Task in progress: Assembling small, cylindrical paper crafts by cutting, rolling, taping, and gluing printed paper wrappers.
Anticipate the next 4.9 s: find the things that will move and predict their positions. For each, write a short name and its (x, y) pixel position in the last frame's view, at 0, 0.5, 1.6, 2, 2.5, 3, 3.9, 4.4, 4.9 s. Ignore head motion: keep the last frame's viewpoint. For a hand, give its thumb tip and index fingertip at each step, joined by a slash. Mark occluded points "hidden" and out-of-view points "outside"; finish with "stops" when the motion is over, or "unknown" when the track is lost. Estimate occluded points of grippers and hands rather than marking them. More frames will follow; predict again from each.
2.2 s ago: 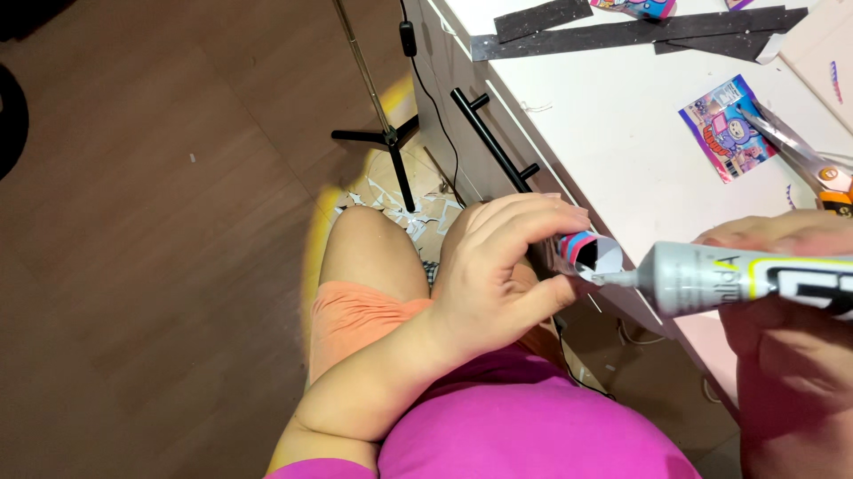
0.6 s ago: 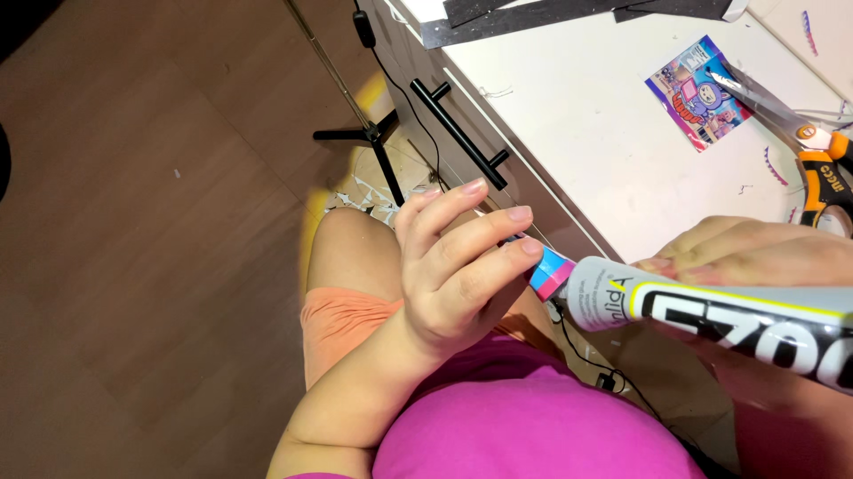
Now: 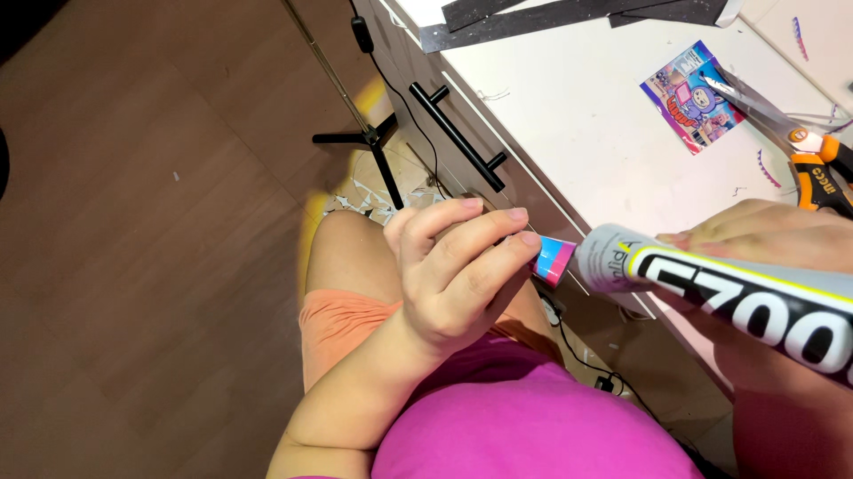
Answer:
E7000 glue tube: (733, 295) (737, 284) (746, 260) (754, 263) (756, 274) (771, 268) (770, 290) (757, 314) (765, 276)
rolled colorful paper wrapper: (540, 257) (546, 247) (549, 254) (550, 258) (557, 267) (564, 264) (585, 255) (576, 245) (579, 232)
left hand: (527, 243)/(531, 236) (538, 247)/(538, 227) (562, 259)/(552, 231) (577, 283)/(558, 234) (581, 295)/(575, 243) (579, 296)/(576, 246) (590, 275)/(594, 228) (564, 242)/(575, 226) (557, 221)/(571, 218)
right hand: (641, 280)/(679, 265) (654, 267)/(677, 268) (663, 246)/(663, 241) (664, 248)/(663, 245) (674, 255)/(692, 270) (691, 267)/(702, 247) (691, 285)/(723, 295) (669, 300)/(710, 289) (738, 298)/(774, 304)

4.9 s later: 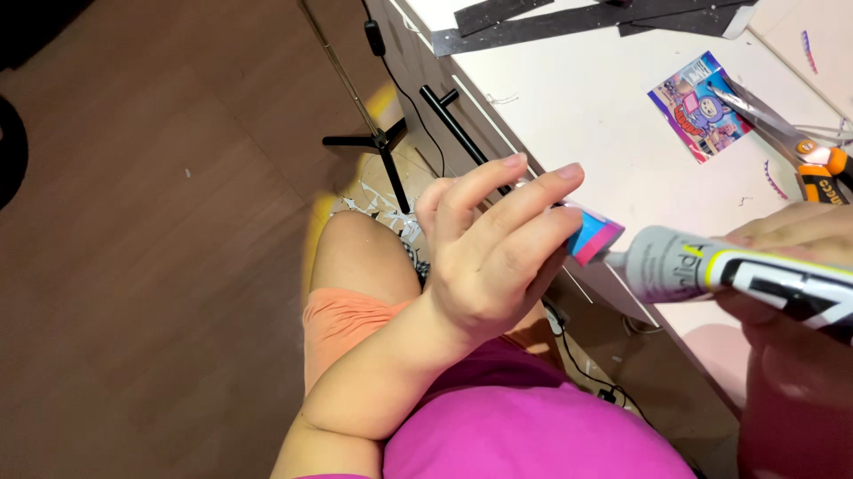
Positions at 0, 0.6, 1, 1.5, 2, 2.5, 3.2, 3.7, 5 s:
E7000 glue tube: (766, 282) (774, 240) (781, 237) (783, 256) (781, 264) (785, 251) (818, 167) outside (769, 117)
rolled colorful paper wrapper: (580, 230) (582, 220) (586, 218) (596, 242) (608, 234) (606, 216) (588, 208) (586, 161) (592, 107)
left hand: (559, 219)/(572, 216) (568, 223)/(575, 203) (577, 232)/(581, 201) (615, 267)/(614, 221) (581, 220)/(603, 221) (591, 210)/(597, 201) (584, 214)/(591, 186) (591, 183)/(598, 143) outside
right hand: (739, 303)/(775, 311) (746, 241)/(742, 225) (723, 233)/(720, 211) (742, 270)/(725, 244) (760, 271)/(768, 257) (734, 244)/(750, 238) (759, 200)/(794, 137) outside (757, 123)/(804, 78)

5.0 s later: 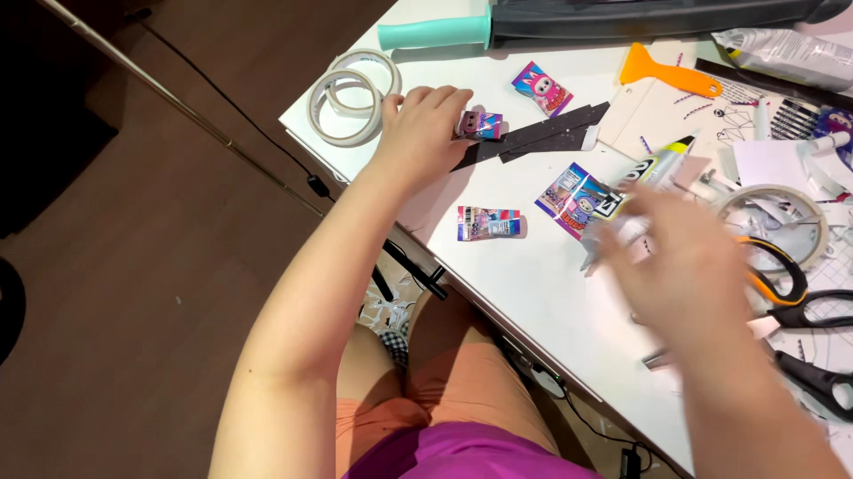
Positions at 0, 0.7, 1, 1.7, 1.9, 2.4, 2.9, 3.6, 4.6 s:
bunny-print paper wrapper: (476, 125) (466, 200) (453, 348) (488, 410) (489, 413) (502, 379) (501, 379) outside (519, 408)
left hand: (462, 141)/(469, 98) (453, 211)/(466, 174) (427, 348)/(472, 332) (471, 404)/(510, 381) (476, 405)/(501, 396) (483, 376)/(518, 371) (480, 382)/(519, 374) outside/(538, 468) (494, 411)/(535, 407)
right hand: (602, 233)/(623, 196) (462, 338)/(461, 320) (482, 389)/(496, 307) (479, 446)/(483, 394) (485, 453)/(485, 399) (495, 413)/(486, 359) (495, 413)/(484, 363) outside (518, 441)/(507, 397)

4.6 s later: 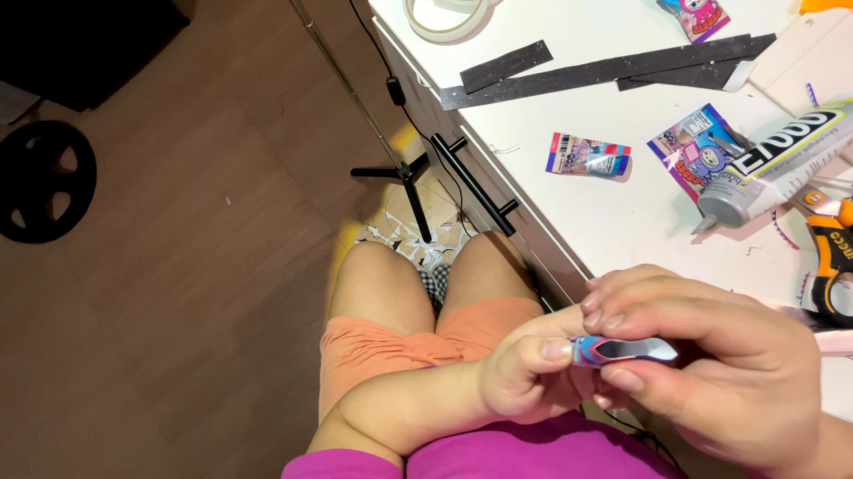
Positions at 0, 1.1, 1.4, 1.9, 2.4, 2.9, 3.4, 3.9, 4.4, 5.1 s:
bunny-print paper wrapper: (613, 351) (606, 347) (606, 345) (607, 350) (615, 346) (613, 350) (616, 352) (600, 335) (598, 337) (570, 315)
left hand: (574, 350)/(621, 357) (567, 350)/(613, 322) (568, 348)/(614, 335) (575, 352)/(609, 343) (573, 351)/(616, 348) (582, 352)/(611, 352) (584, 355)/(610, 347) (558, 339)/(614, 324) (555, 342)/(621, 316) (536, 323)/(585, 308)
right hand: (615, 383)/(613, 333) (608, 371)/(608, 335) (609, 368)/(610, 337) (619, 362)/(615, 345) (607, 361)/(603, 322) (612, 361)/(606, 353) (608, 366)/(610, 357) (610, 350)/(607, 322) (617, 350)/(610, 316) (624, 311)/(619, 301)

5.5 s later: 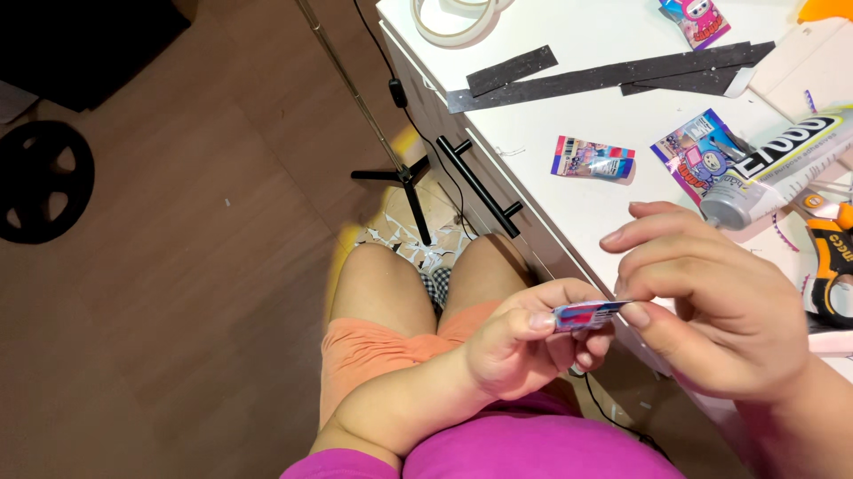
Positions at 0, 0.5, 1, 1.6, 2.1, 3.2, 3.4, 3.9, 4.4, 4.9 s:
bunny-print paper wrapper: (588, 315) (595, 318) (589, 319) (536, 283) (546, 291) (556, 303) (551, 295) (543, 304) (566, 332) (570, 337)
left hand: (553, 321)/(599, 311) (569, 321)/(608, 310) (571, 326)/(597, 313) (536, 290)/(517, 264) (546, 296)/(532, 272) (548, 296)/(544, 283) (548, 296)/(538, 278) (550, 320)/(527, 278) (563, 334)/(555, 331) (558, 345)/(548, 346)
right hand: (632, 306)/(625, 307) (617, 314)/(611, 307) (614, 330)/(605, 320) (581, 299)/(566, 278) (573, 297)/(560, 298) (579, 290)/(570, 293) (577, 289)/(565, 287) (574, 305)/(579, 303) (575, 344)/(574, 337) (589, 352)/(588, 343)

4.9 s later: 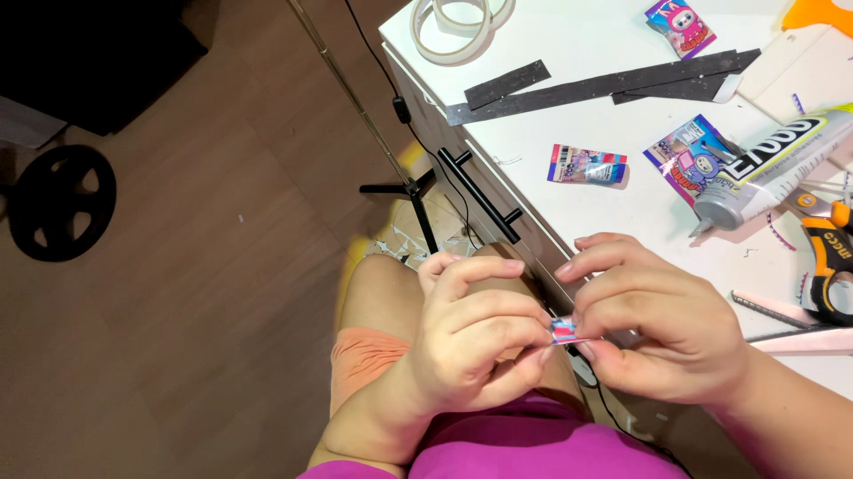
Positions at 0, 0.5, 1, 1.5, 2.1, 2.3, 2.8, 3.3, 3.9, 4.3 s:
bunny-print paper wrapper: (564, 330) (562, 333) (566, 336) (580, 343) (556, 338) (547, 339) (557, 329) (549, 275) (544, 269) (529, 248)
left hand: (552, 337)/(542, 339) (561, 341)/(551, 338) (555, 331)/(550, 330) (554, 342)/(545, 341) (539, 338)/(526, 331) (555, 347)/(539, 328) (555, 315)/(541, 319) (533, 244)/(534, 246) (531, 259)/(539, 249) (512, 248)/(521, 236)
right hand: (583, 344)/(583, 337) (573, 346)/(571, 342) (573, 345)/(571, 332) (572, 352)/(567, 334) (579, 336)/(581, 333) (571, 338)/(573, 337) (573, 318)/(573, 320) (578, 258)/(567, 251) (574, 245)/(564, 249) (579, 241)/(559, 229)

